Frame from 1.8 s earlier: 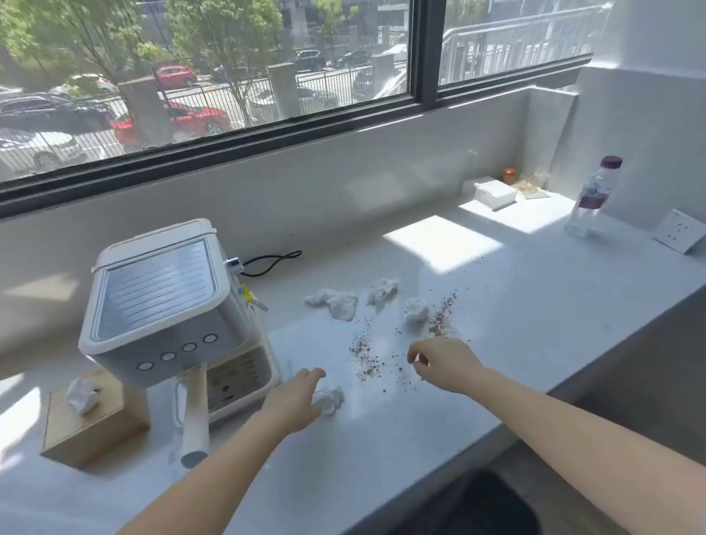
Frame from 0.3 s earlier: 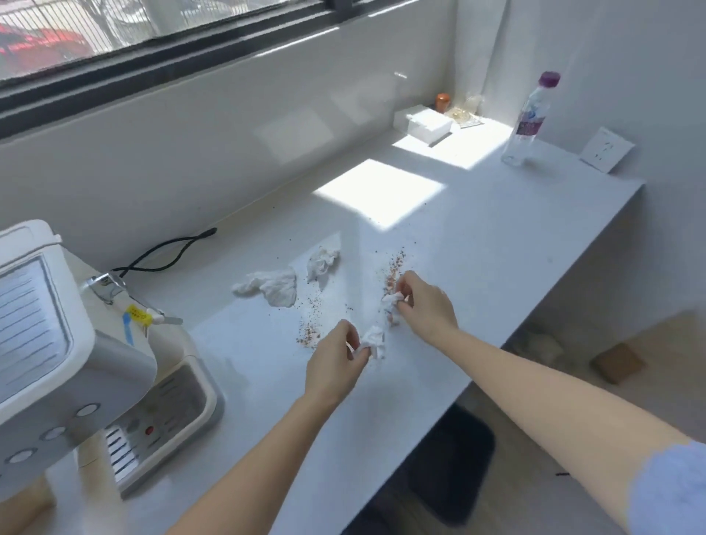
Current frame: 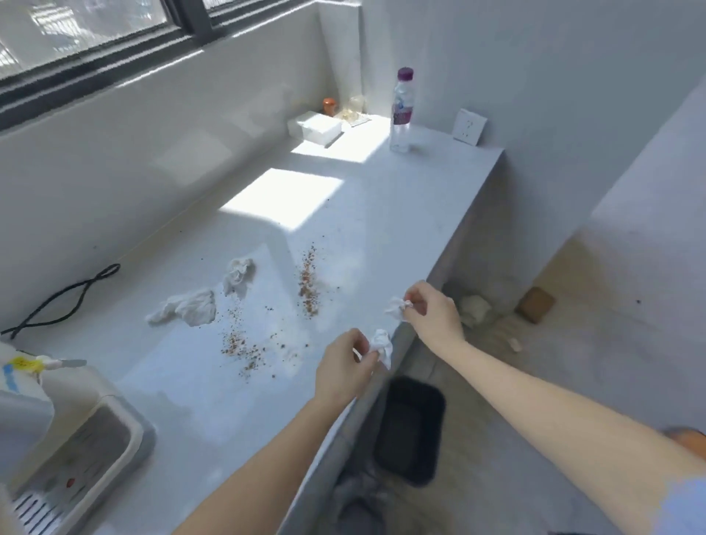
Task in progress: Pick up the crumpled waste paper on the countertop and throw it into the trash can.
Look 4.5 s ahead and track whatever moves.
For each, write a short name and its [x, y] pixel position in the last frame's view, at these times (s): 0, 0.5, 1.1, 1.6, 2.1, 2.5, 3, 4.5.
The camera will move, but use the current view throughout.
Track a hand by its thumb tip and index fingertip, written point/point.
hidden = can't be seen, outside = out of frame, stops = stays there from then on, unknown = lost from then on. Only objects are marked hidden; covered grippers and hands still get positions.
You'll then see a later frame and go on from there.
crumpled white paper: [382, 346] [443, 411] [422, 411] [402, 396] hidden hidden hidden hidden
crumpled white paper: [398, 308] [481, 400] [442, 407] [433, 401] hidden hidden hidden hidden
long crumpled white paper: [188, 309] [188, 309] [188, 309] [188, 309] [188, 309] [188, 309] [188, 309] [204, 298]
left hand: [376, 351]/[367, 356] [441, 409]/[434, 416] [414, 411]/[413, 414] [423, 416]/[412, 405] [434, 406]/[419, 379] [448, 374]/[440, 340] [381, 314]/[355, 267] [201, 308]/[189, 298]
right hand: [404, 307]/[406, 304] [487, 397]/[489, 397] [446, 418]/[447, 416] [434, 420]/[430, 412] [443, 405]/[446, 385] [452, 372]/[456, 341] [380, 304]/[381, 257] [232, 287]/[229, 279]

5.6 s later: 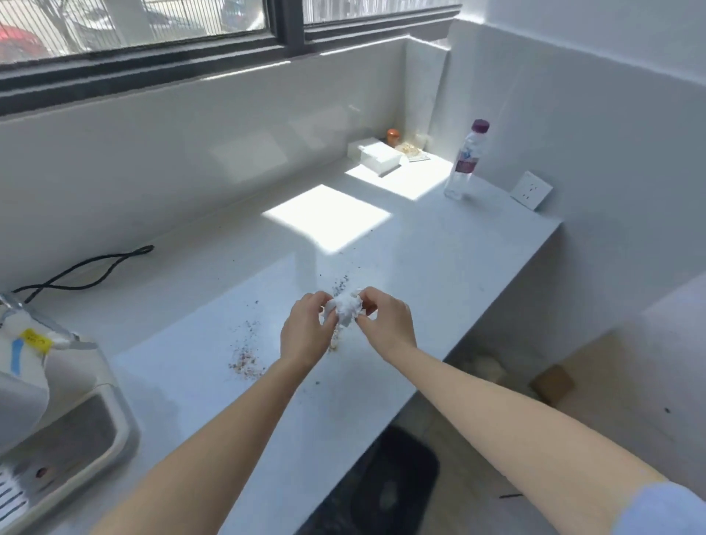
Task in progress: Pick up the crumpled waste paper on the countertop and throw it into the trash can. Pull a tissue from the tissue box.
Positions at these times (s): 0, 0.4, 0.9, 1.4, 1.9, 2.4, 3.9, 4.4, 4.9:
long crumpled white paper: [338, 309] [457, 383] [450, 491] [403, 494] [388, 468] hidden hidden hidden hidden
crumpled white paper: [352, 304] [473, 379] [467, 480] [423, 500] [421, 471] hidden hidden hidden hidden
left hand: [335, 307]/[334, 308] [461, 386]/[456, 391] [450, 476]/[442, 493] [400, 489]/[401, 502] [406, 476]/[392, 461] [427, 478]/[413, 447] [60, 483]/outside outside outside
right hand: [359, 316]/[357, 313] [483, 395]/[482, 394] [471, 493]/[471, 495] [424, 509]/[423, 506] [413, 502]/[417, 490] [436, 471]/[445, 456] [49, 468]/[19, 375] outside outside

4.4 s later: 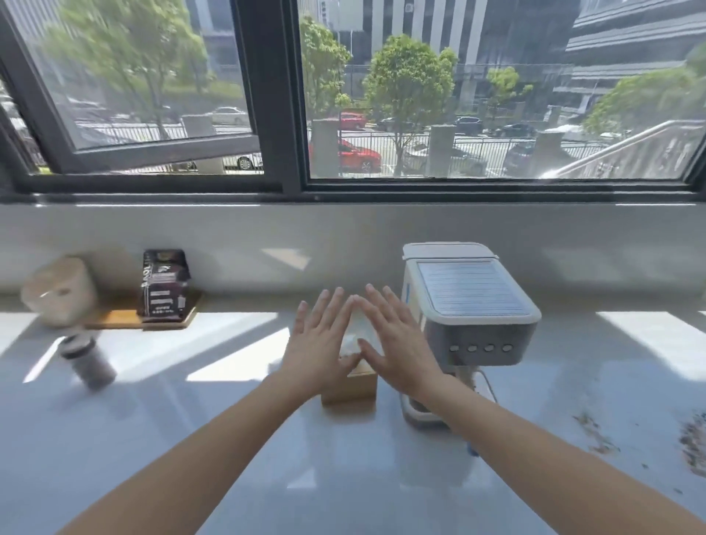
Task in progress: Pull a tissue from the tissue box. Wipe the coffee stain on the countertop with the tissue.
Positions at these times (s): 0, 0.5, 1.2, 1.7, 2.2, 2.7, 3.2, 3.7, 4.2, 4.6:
white tissue: [373, 351] [347, 344] [343, 333] [334, 301] [345, 336] [397, 393] [652, 533] [661, 511] [555, 439] [542, 439]
left hand: [361, 345]/[348, 291] [324, 356]/[312, 321] [344, 349]/[336, 330] [330, 323]/[333, 306] [350, 328]/[354, 321] [400, 370]/[402, 364] [645, 522]/[616, 496] [628, 488]/[626, 488] [546, 439]/[550, 452] [540, 443]/[538, 433]
right hand: [358, 337]/[355, 295] [345, 354]/[359, 343] [346, 332]/[349, 331] [342, 291]/[341, 295] [351, 319]/[352, 302] [398, 382]/[390, 373] [652, 508]/[611, 487] [649, 506]/[644, 485] [571, 480]/[549, 430] outside

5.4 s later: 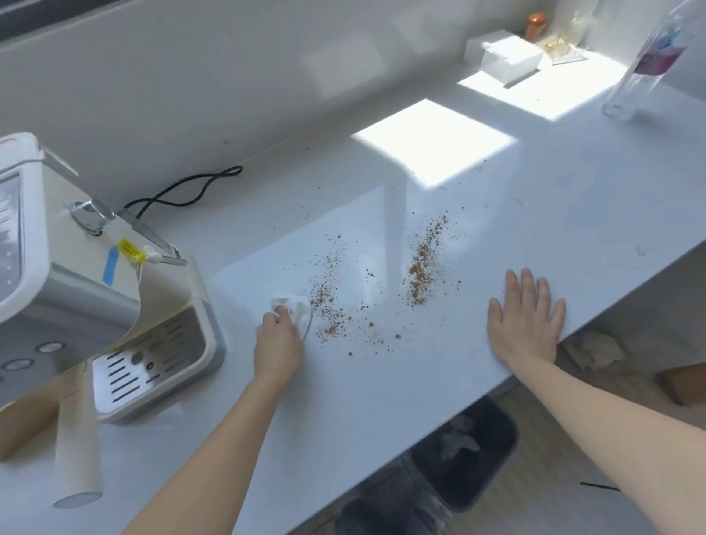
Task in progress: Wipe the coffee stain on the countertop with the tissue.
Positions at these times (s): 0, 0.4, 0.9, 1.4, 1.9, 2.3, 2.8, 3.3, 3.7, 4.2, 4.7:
white tissue: [292, 312] [367, 324] [292, 345] [302, 292] [364, 312] [272, 332] [290, 266] [365, 256] [379, 300] [303, 286] [368, 298]
left hand: [286, 326]/[273, 305] [360, 345]/[344, 314] [288, 363]/[274, 333] [297, 296]/[293, 271] [353, 321]/[357, 290] [268, 337]/[258, 314] [281, 269]/[285, 258] [341, 262]/[345, 268] [347, 308]/[357, 315] [289, 305]/[295, 313] [342, 310]/[361, 294]

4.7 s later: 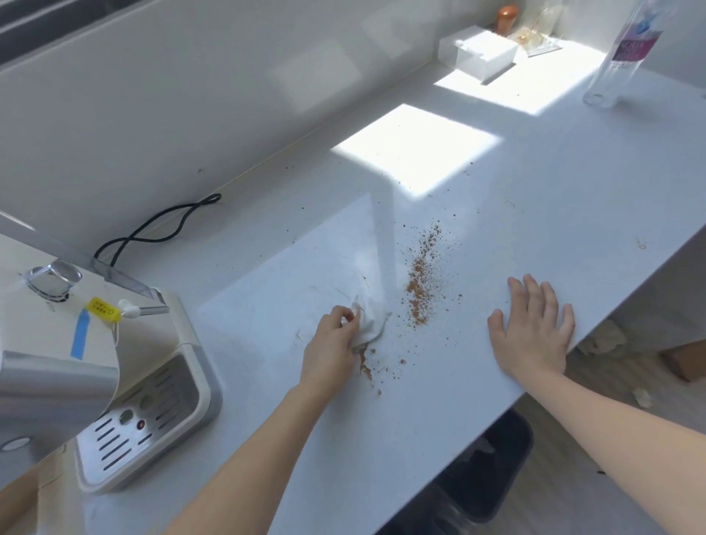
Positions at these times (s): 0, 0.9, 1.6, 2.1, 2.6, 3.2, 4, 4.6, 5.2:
white tissue: [367, 322] [265, 353] [381, 351] [321, 273] [378, 305] [394, 366] [335, 383] [331, 359] [401, 335]
left hand: [342, 338]/[360, 319] [259, 374]/[255, 353] [359, 369]/[375, 356] [295, 289]/[313, 275] [358, 317]/[375, 300] [368, 381]/[390, 363] [334, 383]/[327, 371] [327, 356]/[322, 345] [373, 343]/[391, 338]

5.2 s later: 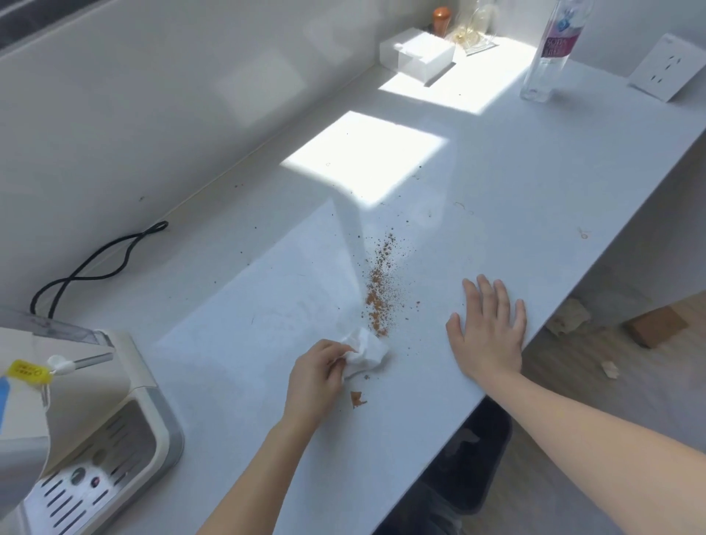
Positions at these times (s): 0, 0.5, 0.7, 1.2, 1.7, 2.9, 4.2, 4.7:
white tissue: [363, 351] [255, 335] [279, 293] [296, 281] [311, 282] [337, 216] [404, 326] [400, 373]
left hand: [336, 362]/[354, 354] [249, 344]/[244, 327] [271, 304]/[278, 286] [292, 289]/[298, 279] [299, 289]/[310, 271] [330, 215]/[339, 214] [378, 324]/[417, 321] [366, 364]/[408, 366]
right hand: [458, 316]/[472, 282] [459, 314]/[473, 286] [458, 314]/[472, 286] [457, 313]/[472, 286] [457, 314]/[471, 289] [460, 313]/[475, 288] [462, 288]/[476, 257] [461, 290]/[477, 257]

